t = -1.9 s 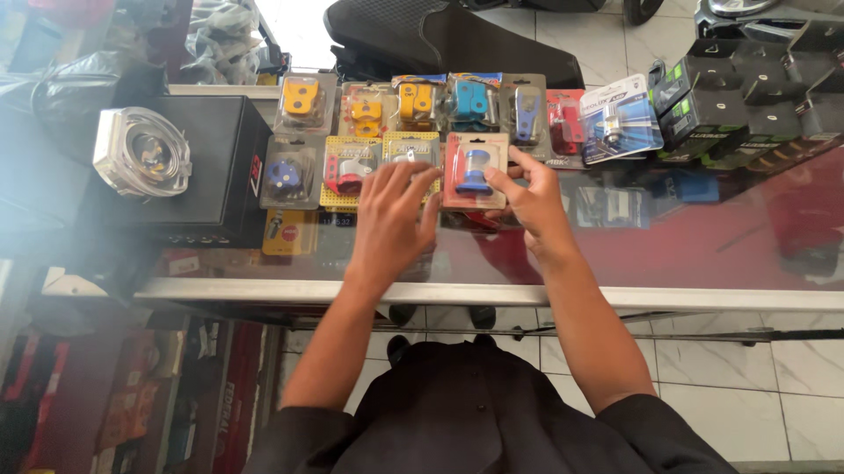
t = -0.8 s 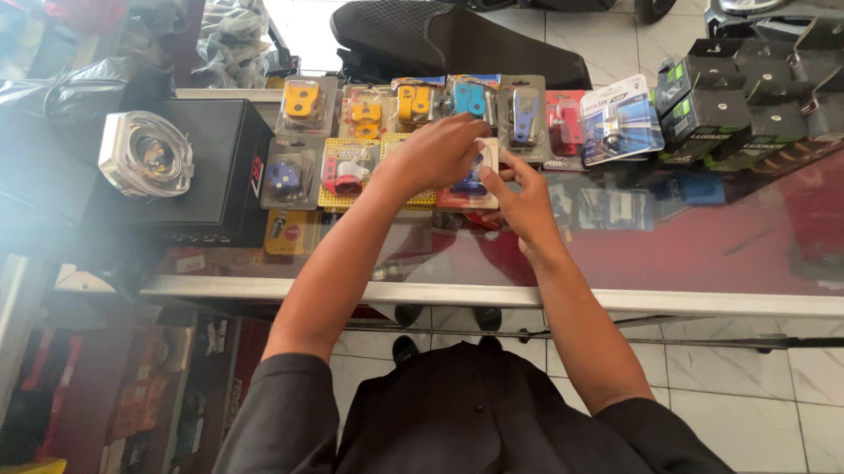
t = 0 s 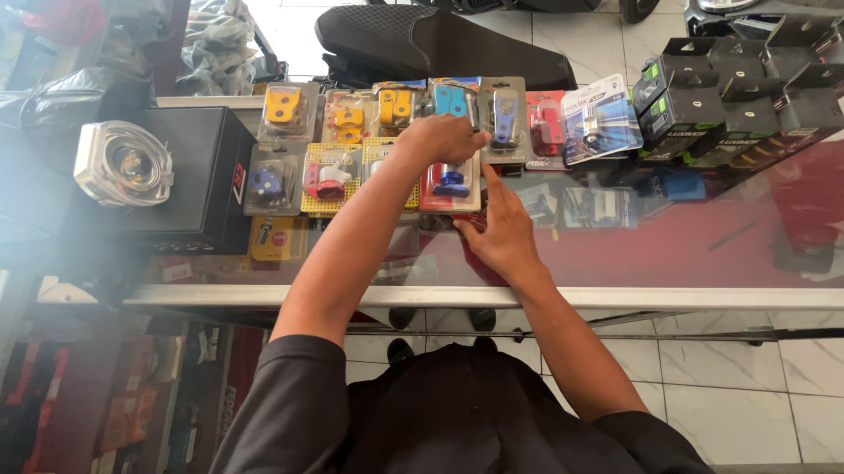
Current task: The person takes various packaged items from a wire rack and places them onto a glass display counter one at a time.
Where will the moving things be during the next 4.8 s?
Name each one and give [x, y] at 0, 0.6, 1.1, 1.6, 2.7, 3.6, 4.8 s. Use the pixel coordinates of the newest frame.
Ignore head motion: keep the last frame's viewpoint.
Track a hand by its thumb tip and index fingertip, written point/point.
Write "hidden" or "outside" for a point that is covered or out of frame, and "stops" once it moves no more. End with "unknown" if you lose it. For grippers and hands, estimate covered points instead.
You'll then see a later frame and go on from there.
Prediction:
left hand: [488, 134]/[462, 143] [492, 135]/[468, 141] [489, 135]/[464, 138] [486, 140]/[458, 144] [439, 196]/[452, 147] [471, 259]/[484, 222] outside
right hand: [455, 223]/[485, 162] [473, 213]/[486, 166] [473, 215]/[484, 168] [453, 223]/[478, 167] [459, 214]/[475, 167] [479, 263]/[505, 220] outside

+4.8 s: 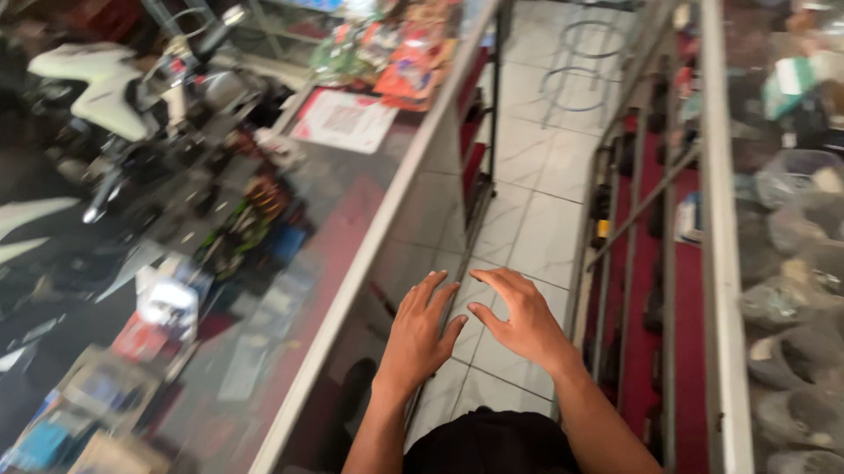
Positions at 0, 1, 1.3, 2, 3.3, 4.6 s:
left hand: [463, 319]/[456, 285] [585, 209]/[594, 181] [557, 159]/[564, 131] [575, 132]/[580, 112] [708, 19]/[721, 3] outside
right hand: [470, 308]/[470, 273] [599, 216]/[613, 194] [583, 169]/[599, 148] [601, 130]/[616, 115] [728, 19]/[746, 6] outside

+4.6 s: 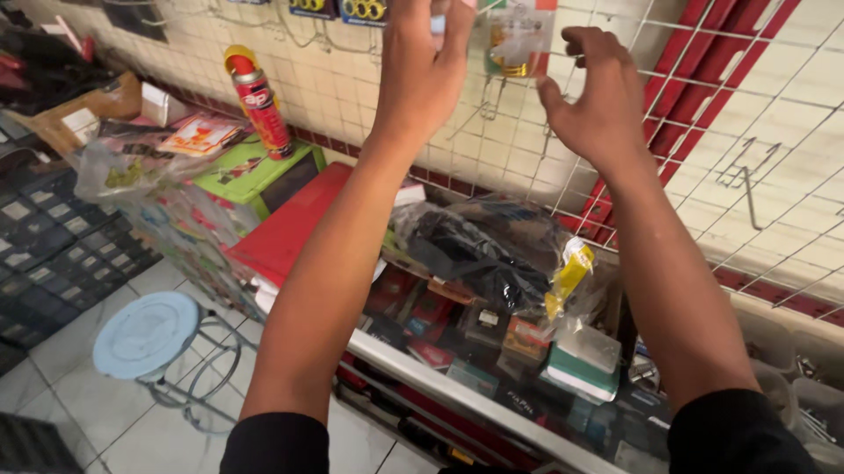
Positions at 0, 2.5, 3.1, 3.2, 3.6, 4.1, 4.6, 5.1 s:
green, white and orange bulb pack: [518, 36] [484, 83] [439, 245] [435, 274] [409, 343] [380, 405] outside outside
left hand: outside [465, 36]/[458, 31] [410, 270]/[411, 246] [409, 298]/[412, 274] [402, 365]/[403, 338] [388, 425]/[375, 399] outside outside
right hand: [543, 78]/[567, 34] [463, 108]/[485, 54] [435, 269]/[453, 227] [433, 297]/[447, 258] [417, 368]/[421, 324] [398, 425]/[384, 375] outside outside

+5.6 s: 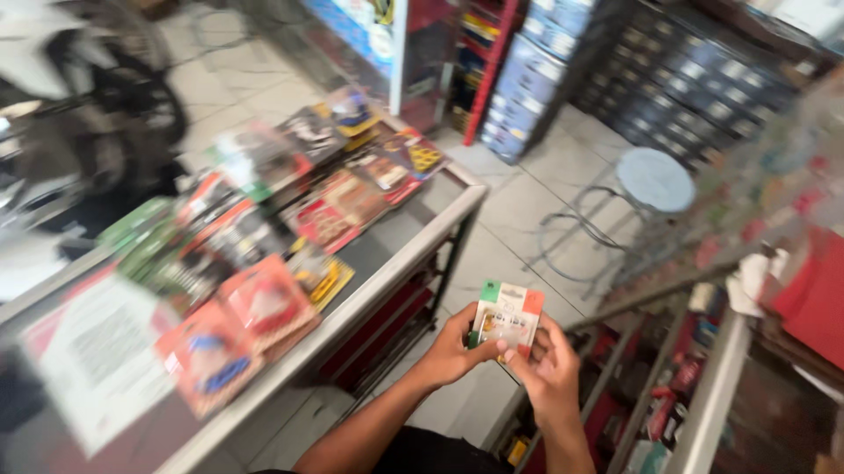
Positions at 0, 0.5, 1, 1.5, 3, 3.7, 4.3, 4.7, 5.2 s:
green, white and orange bulb pack: [505, 320] [416, 367] [338, 412] outside outside outside outside outside outside
left hand: [504, 345]/[503, 313] [433, 428]/[403, 363] outside/[303, 453] outside outside outside outside outside outside
right hand: [508, 350]/[525, 311] [434, 411]/[431, 354] [352, 467]/[329, 419] outside outside outside outside outside outside

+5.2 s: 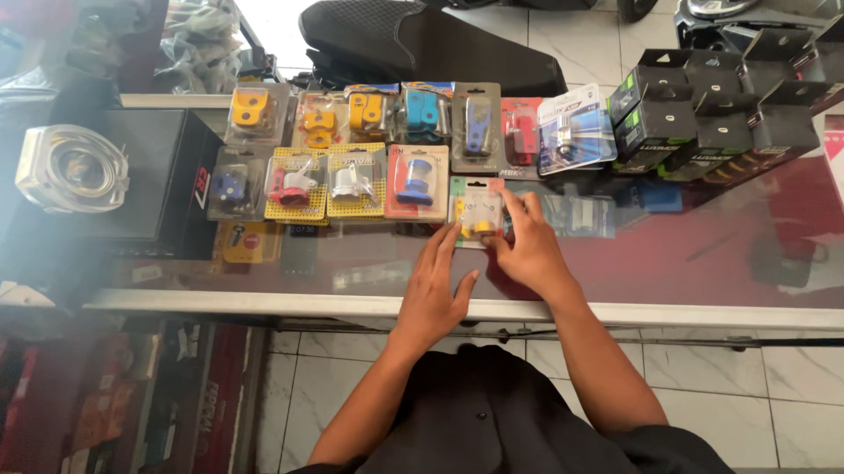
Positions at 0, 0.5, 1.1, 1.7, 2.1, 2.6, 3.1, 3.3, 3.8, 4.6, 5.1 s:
left hand: [475, 273]/[456, 224] [476, 277]/[461, 229] [478, 282]/[466, 234] [492, 299]/[492, 261] [598, 363]/[624, 334] outside outside outside outside outside outside
right hand: [487, 242]/[500, 193] [482, 231]/[496, 177] [479, 233]/[498, 178] [531, 288]/[548, 256] [631, 370]/[659, 343] outside outside outside outside outside outside

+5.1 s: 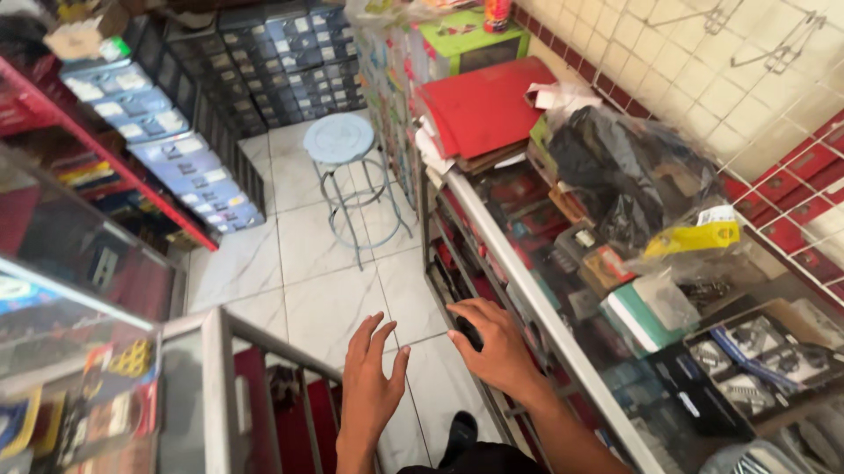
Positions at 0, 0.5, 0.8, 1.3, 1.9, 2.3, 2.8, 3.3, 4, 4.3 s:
left hand: [406, 349]/[393, 323] [483, 281]/[479, 254] [509, 243]/[511, 216] [509, 138]/[518, 110] [514, 30]/[529, 1] outside outside outside outside outside
right hand: [453, 335]/[451, 308] [515, 271]/[518, 248] [535, 247]/[542, 225] [529, 146]/[543, 121] [565, 10]/outside outside outside outside outside outside

